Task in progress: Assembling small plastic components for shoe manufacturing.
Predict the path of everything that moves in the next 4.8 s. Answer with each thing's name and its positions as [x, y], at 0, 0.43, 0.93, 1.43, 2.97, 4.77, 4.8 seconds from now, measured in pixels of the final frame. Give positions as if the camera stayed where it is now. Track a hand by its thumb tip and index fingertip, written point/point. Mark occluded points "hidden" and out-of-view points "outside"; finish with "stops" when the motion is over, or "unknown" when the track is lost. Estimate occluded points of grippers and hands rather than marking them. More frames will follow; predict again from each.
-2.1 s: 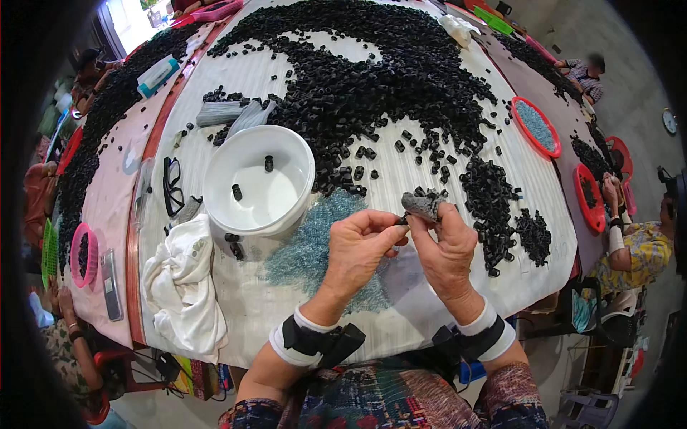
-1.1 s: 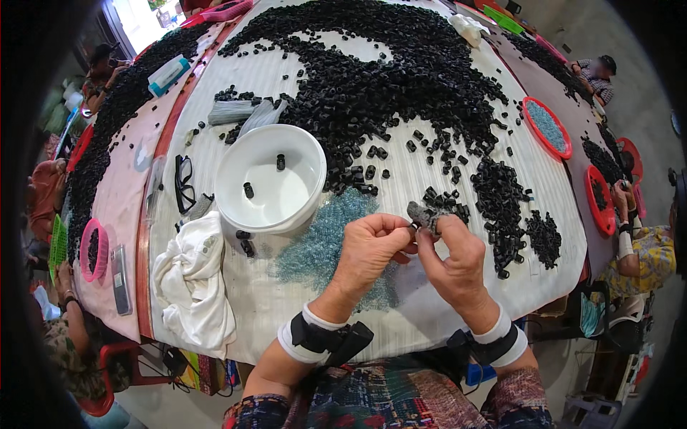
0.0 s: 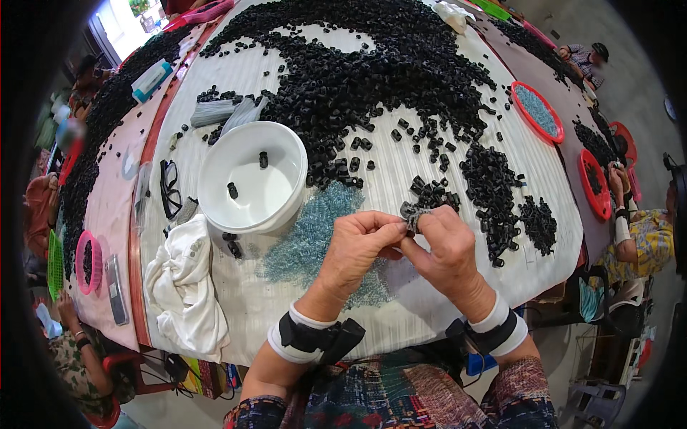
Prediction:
small black plastic cap: [409, 227] [416, 220] [422, 232] [287, 169] [237, 175] stops
left hand: [400, 223]/[404, 226] [409, 224]/[415, 225] [414, 232]/[423, 235] [401, 213]/[414, 208] [399, 223]/[402, 220] [413, 237]/[410, 226] [414, 238]/[411, 226]
right hand: [408, 236]/[418, 225] [414, 235]/[420, 213] [430, 246]/[427, 219] [316, 199]/[302, 164] [439, 254]/[442, 232] [435, 237]/[432, 227] [435, 238]/[432, 228]

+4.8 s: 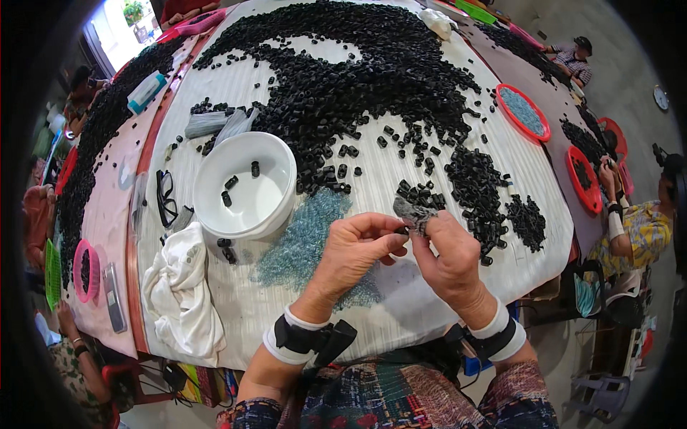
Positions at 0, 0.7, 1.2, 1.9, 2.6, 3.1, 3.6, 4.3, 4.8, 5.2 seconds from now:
small black plastic cap: [403, 231] [399, 227] [380, 209] [370, 202] [370, 200] [394, 219] [395, 221] [391, 222] [393, 229] [398, 226]
left hand: [401, 238]/[398, 227] [400, 234]/[403, 225] [379, 216]/[378, 207] [369, 210]/[370, 202] [366, 206]/[364, 196] [393, 227]/[391, 217] [393, 228]/[392, 219] [387, 227]/[390, 222] stops
right hand: [422, 237]/[418, 227] [416, 233]/[416, 223] [428, 207]/[421, 186] [437, 227]/[435, 217] [399, 234]/[394, 226] [417, 218]/[421, 202] [409, 218]/[414, 205] [400, 236]/[407, 219] [390, 246]/[401, 225] [397, 237]/[410, 222]

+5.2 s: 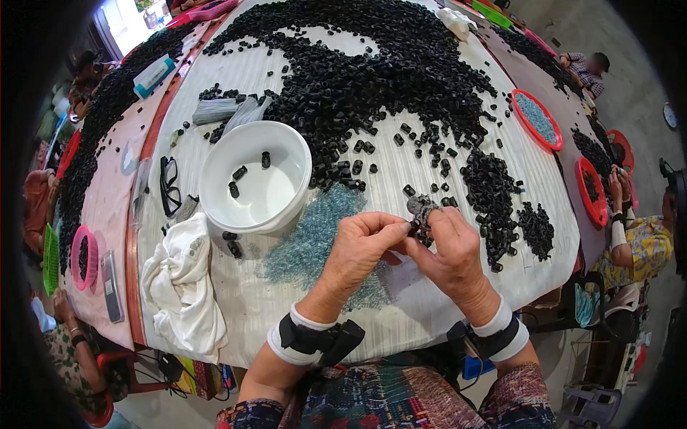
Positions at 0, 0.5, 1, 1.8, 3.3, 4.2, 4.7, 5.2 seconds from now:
small black plastic cap: [413, 227] [417, 231] [414, 231] [418, 229] [407, 234] [416, 238] [418, 247] [420, 243]
left hand: [404, 226]/[408, 227] [411, 232]/[413, 234] [410, 233]/[411, 234] [416, 233]/[417, 234] [401, 235]/[403, 235] [406, 237]/[409, 240] [409, 239]/[414, 240] [412, 239]/[416, 240]
right hand: [412, 239]/[427, 224] [413, 242]/[426, 230] [413, 242]/[423, 230] [426, 230]/[425, 217] [402, 250]/[417, 234] [414, 249]/[429, 241] [419, 249]/[433, 232] [417, 250]/[427, 238]

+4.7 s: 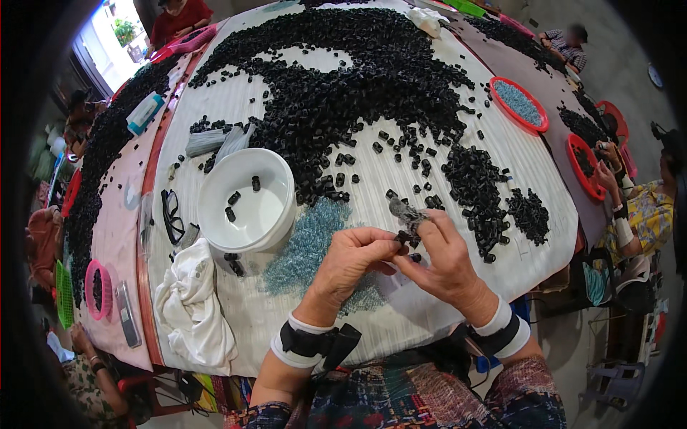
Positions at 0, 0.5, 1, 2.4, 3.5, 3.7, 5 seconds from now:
small black plastic cap: [403, 248] [405, 243] [400, 232] [244, 193] stops
left hand: [393, 241]/[399, 242] [396, 241]/[402, 241] [391, 227]/[400, 229] [327, 197]/[353, 215] [342, 208]/[353, 212] [344, 208]/[354, 211] [366, 215]/[367, 206]
right hand: [403, 250]/[412, 231] [403, 251]/[408, 239] [406, 242]/[407, 232] [435, 242]/[440, 236] [434, 203]/[429, 191] [420, 204]/[412, 191] [409, 248]/[400, 240]

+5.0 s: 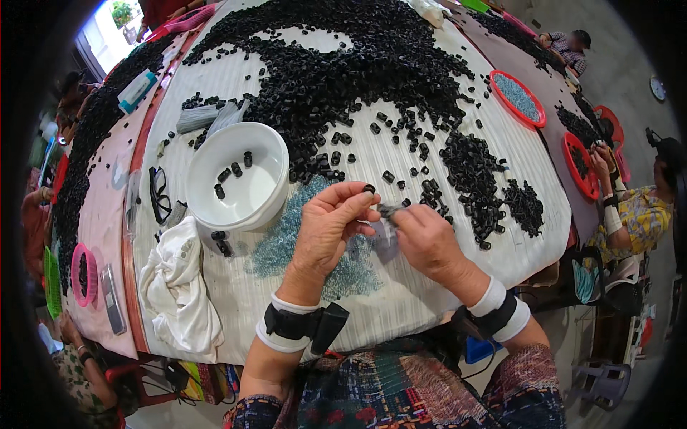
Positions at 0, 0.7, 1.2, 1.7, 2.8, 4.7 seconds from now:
small black plastic cap: [369, 190] [391, 209] [387, 209] [388, 204] [373, 192] [388, 205]
left hand: [363, 196]/[364, 187] [386, 218]/[386, 207] [384, 216]/[382, 205] [385, 212]/[385, 202] [370, 199]/[368, 191] [386, 214]/[383, 203]
right hand: [404, 233]/[396, 224] [413, 204]/[412, 188] [404, 208]/[407, 203] [422, 202]/[420, 189] [426, 215]/[424, 203] [404, 204]/[410, 185]

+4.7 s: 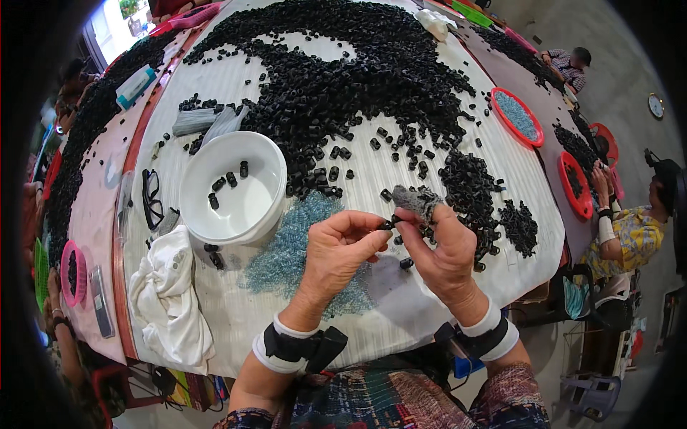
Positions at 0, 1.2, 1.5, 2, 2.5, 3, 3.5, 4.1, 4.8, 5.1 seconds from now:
small black plastic cap: [386, 225] [379, 224] [381, 233] [388, 235] [389, 236] [390, 235] [391, 237] [389, 231] [391, 234] [394, 239]
left hand: [384, 234]/[381, 223] [373, 231]/[375, 227] [375, 233]/[377, 232] [380, 235]/[383, 235] [381, 236]/[383, 238] [383, 234]/[385, 238] [383, 238]/[386, 239] stops
right hand: [403, 225]/[410, 207] [384, 242]/[395, 223] [377, 248]/[390, 229] [388, 243]/[401, 232] [386, 246]/[401, 236] [388, 244]/[403, 235] [387, 246]/[398, 236] [391, 240]/[402, 232] [389, 241]/[401, 235] [391, 245]/[404, 241]

